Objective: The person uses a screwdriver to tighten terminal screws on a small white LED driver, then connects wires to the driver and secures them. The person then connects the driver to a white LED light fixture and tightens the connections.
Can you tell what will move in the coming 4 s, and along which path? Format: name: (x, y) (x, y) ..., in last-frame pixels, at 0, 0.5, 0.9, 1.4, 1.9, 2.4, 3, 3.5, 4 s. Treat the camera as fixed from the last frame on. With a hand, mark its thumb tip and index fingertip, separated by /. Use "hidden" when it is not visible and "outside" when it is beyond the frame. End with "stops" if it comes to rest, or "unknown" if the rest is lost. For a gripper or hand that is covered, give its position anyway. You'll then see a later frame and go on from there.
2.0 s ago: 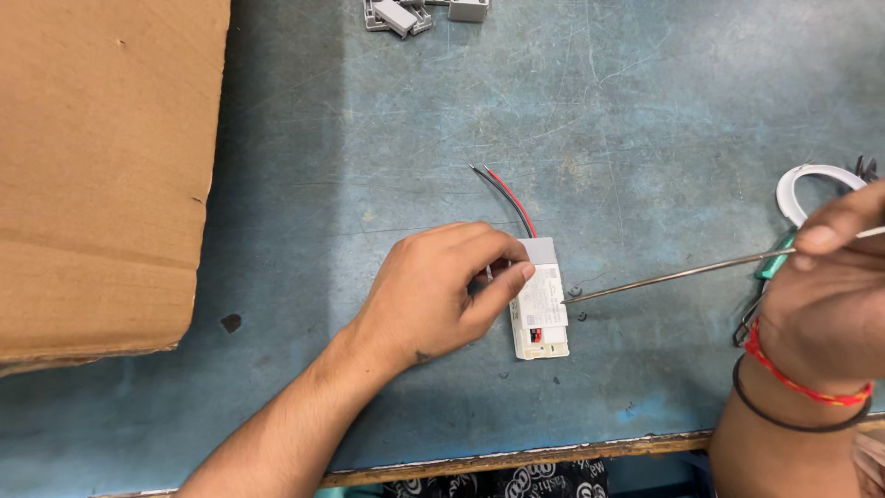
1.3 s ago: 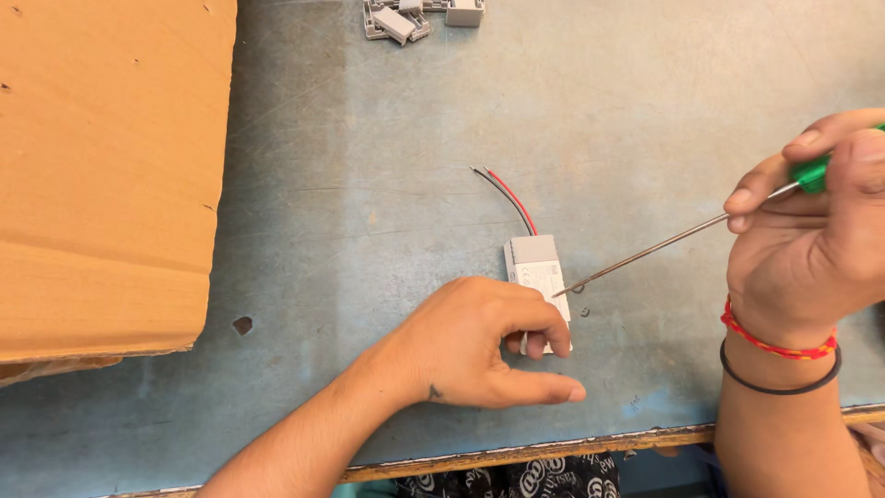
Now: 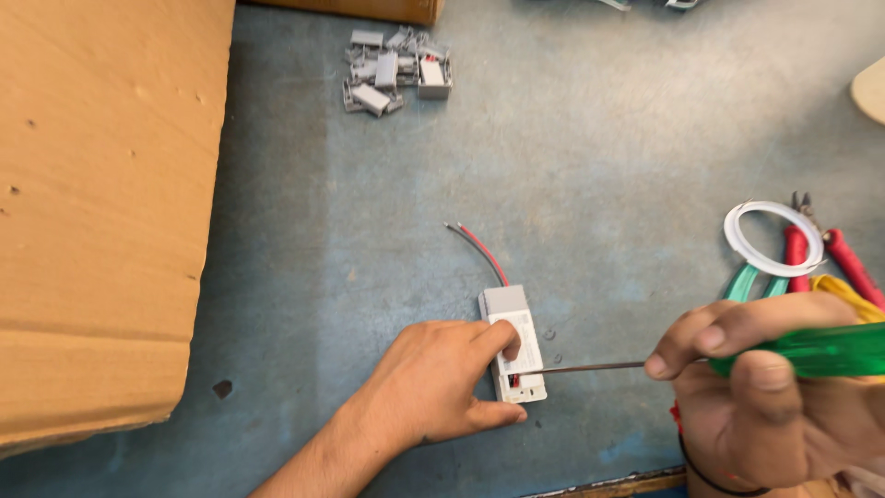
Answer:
green-handled screwdriver: (678, 362) (683, 373) (678, 380) (668, 382) (658, 391) (650, 390) (677, 360) (656, 365) (648, 366)
right hand: (776, 362)/(813, 316) (772, 356)/outside (775, 362)/(860, 322) (775, 362)/(840, 315) (695, 373)/(707, 363) (697, 352)/(727, 310) (797, 344)/(757, 339) (790, 358)/(765, 334) (782, 362)/(759, 341)

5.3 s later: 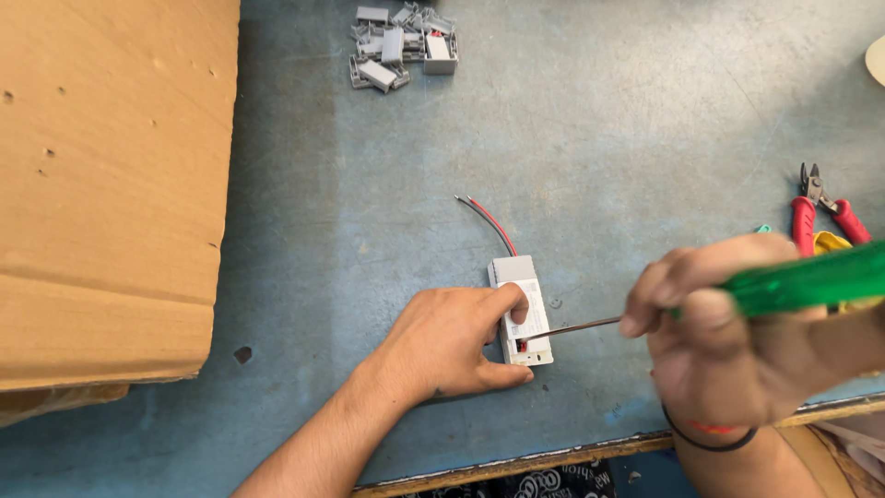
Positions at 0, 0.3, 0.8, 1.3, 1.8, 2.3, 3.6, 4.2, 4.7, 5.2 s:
white LED driver with red and black wires: (526, 310) (528, 308) (535, 270) (525, 277) (488, 250) (493, 278) (509, 293) (495, 275) (491, 257) (488, 230)
green-handled screwdriver: (671, 311) (765, 210) (692, 230) (615, 243) stops
left hand: (523, 378)/(513, 319) (514, 367)/(513, 316) (529, 320)/(507, 260) (512, 313)/(490, 260) (461, 236)/(460, 218) (455, 225)/(484, 244) (472, 238)/(496, 282) (457, 226)/(493, 264) (447, 219)/(490, 254) (471, 231)/(482, 227)
right hand: (716, 288)/(868, 232) (825, 170)/outside (713, 134)/(729, 114) (650, 151)/(653, 133) (539, 288)/(523, 236) (521, 335)/(531, 267) (542, 347)/(561, 273) (621, 282)/(619, 266) (710, 207)/(689, 216) (685, 203)/(598, 175)

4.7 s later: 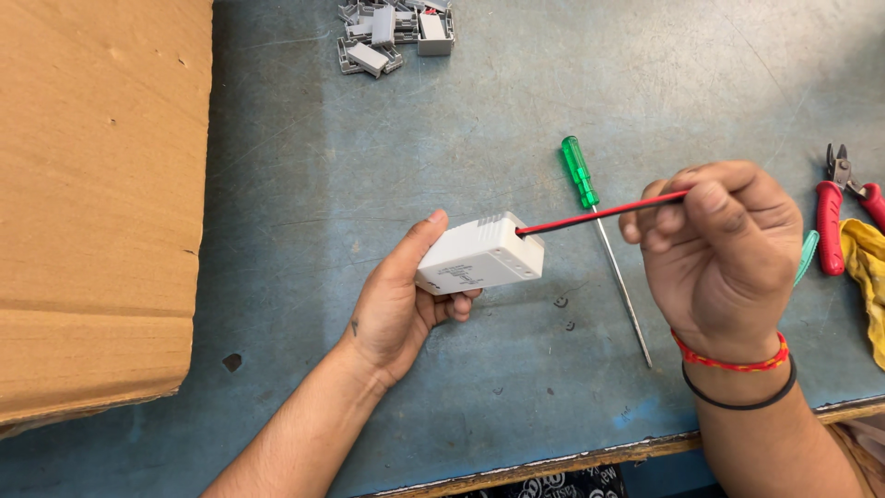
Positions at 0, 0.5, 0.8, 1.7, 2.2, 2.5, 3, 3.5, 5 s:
white LED driver with red and black wires: (478, 255) (476, 225) (497, 279) (518, 302) (541, 275) (536, 280) (514, 271) (513, 280) (422, 291)
left hand: (432, 216)/(480, 250) (456, 227)/(471, 222) (529, 311)/(487, 238) (546, 347)/(530, 295) (528, 324)/(523, 266) (529, 325)/(514, 252) (523, 310)/(496, 228) (515, 316)/(497, 237) (401, 210)/(413, 218)
right hand: (713, 195)/(690, 205) (683, 192)/(589, 164) (542, 209)/(506, 200) (529, 223)/(496, 212) (598, 222)/(589, 193) (592, 219)/(577, 208) (597, 211)/(576, 216) (637, 181)/(613, 185) (514, 289)/(515, 276)

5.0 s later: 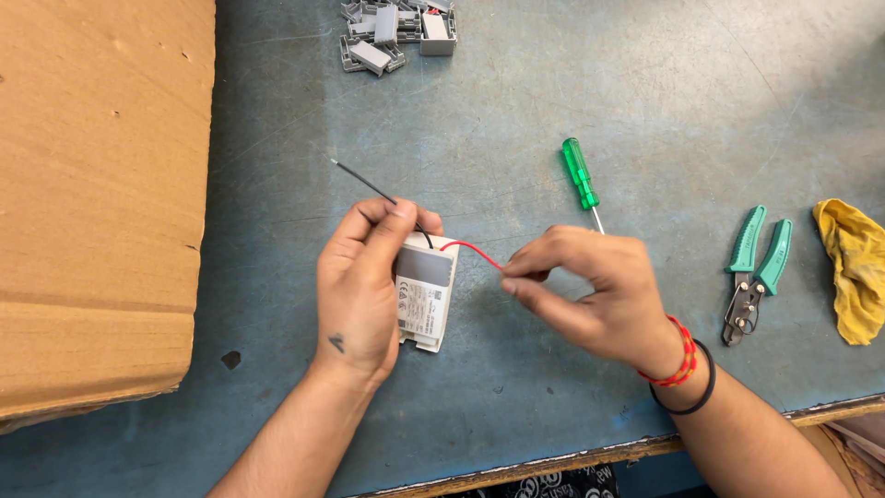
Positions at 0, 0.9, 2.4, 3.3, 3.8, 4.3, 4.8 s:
white LED driver with red and black wires: (423, 290) (447, 328) (435, 364) (427, 364) (452, 351) (450, 297) (412, 263)
left hand: (402, 207)/(413, 215) (467, 249)/(454, 240) (437, 345)/(416, 299) (428, 243)/(402, 243) (480, 369)/(458, 290) (457, 321)/(459, 267) (419, 291)/(416, 235)
right hand: (516, 287)/(517, 275) (485, 316)/(482, 248) (485, 316)/(475, 294) (491, 296)/(495, 277) (503, 286)/(502, 266) (487, 324)/(487, 284) (562, 235)/(560, 222)

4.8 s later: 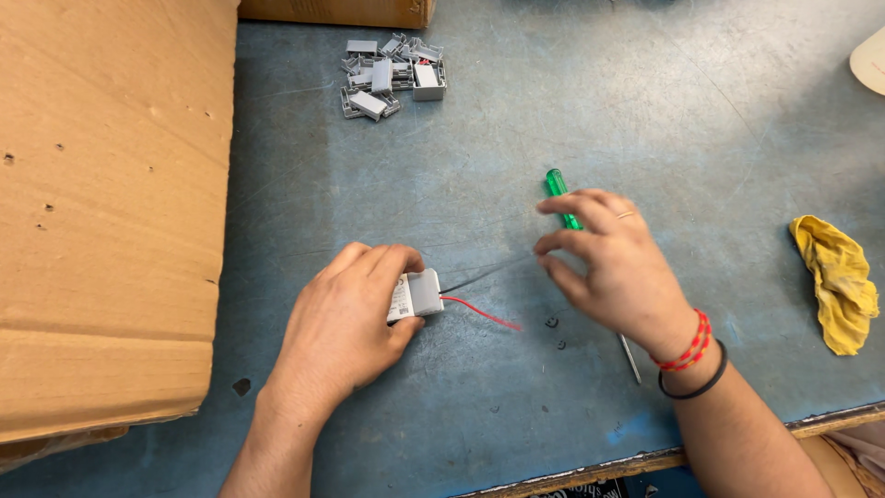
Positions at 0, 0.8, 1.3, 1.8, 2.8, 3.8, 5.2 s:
white LED driver with red and black wires: (409, 296) (414, 298) (411, 298) (415, 300) (331, 319) (430, 360) (435, 375)
left hand: (417, 322)/(413, 270) (421, 328)/(422, 270) (415, 327)/(423, 267) (419, 323)/(426, 275) (452, 324)/(439, 306) (475, 295)/(470, 287) (489, 316)/(476, 312)
right hand: (548, 265)/(545, 253) (524, 288)/(519, 277) (515, 273)/(517, 242) (483, 315)/(479, 298) (493, 310)/(490, 294) (481, 299)/(473, 288) (525, 242)/(510, 252)

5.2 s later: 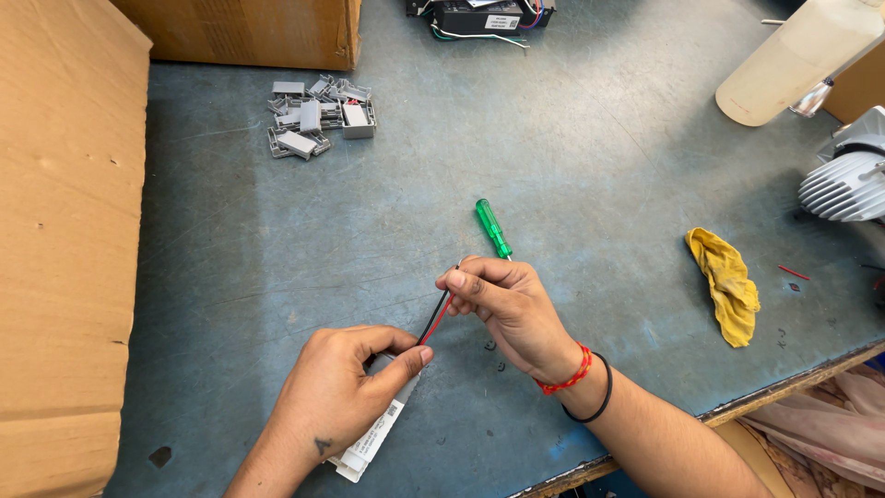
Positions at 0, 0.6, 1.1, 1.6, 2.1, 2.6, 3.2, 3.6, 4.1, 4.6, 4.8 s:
white LED driver with red and black wires: (379, 422) (374, 446) stops
left hand: (430, 353)/(418, 350) (421, 373)/(409, 367) (421, 372)/(409, 373) stops
right hand: (460, 277)/(447, 288) (429, 317)/(413, 302) (413, 353)/(404, 328) stops

